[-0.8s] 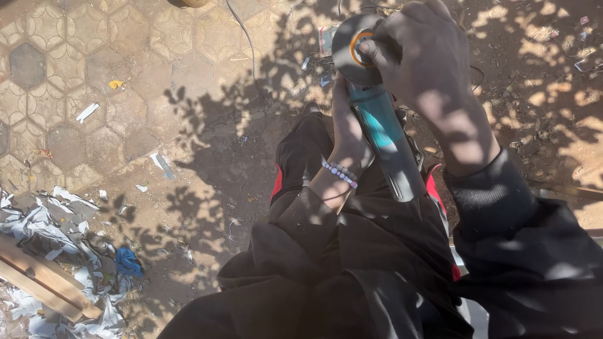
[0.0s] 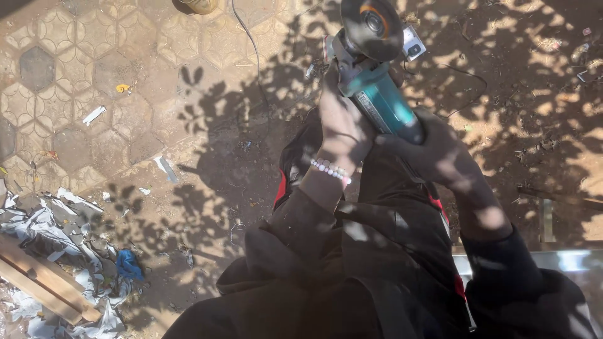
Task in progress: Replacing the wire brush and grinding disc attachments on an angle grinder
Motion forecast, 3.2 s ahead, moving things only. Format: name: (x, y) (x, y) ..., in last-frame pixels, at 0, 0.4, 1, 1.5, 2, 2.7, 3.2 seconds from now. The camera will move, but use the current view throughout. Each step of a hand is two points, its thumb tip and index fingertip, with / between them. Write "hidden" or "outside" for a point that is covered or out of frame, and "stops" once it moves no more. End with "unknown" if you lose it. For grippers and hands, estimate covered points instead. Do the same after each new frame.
teal and grey angle grinder: (381, 102) (398, 104) (409, 122) (412, 131) (417, 136) (393, 131) (391, 124)
orange-backed grinding disc: (372, 24) (424, 18) (472, 48) (468, 47) (479, 63) (439, 48) (450, 46)
left hand: (333, 64)/(350, 53) (355, 55)/(387, 49) (399, 64)/(432, 74) (391, 65)/(434, 72) (404, 73)/(452, 109) (371, 64)/(414, 70) (377, 57)/(420, 70)
right hand: (378, 141)/(414, 150) (409, 136)/(381, 144) (460, 24)/outside (557, 22)/(508, 6) (545, 54)/(491, 12) (514, 30)/(477, 27) (474, 50)/outside

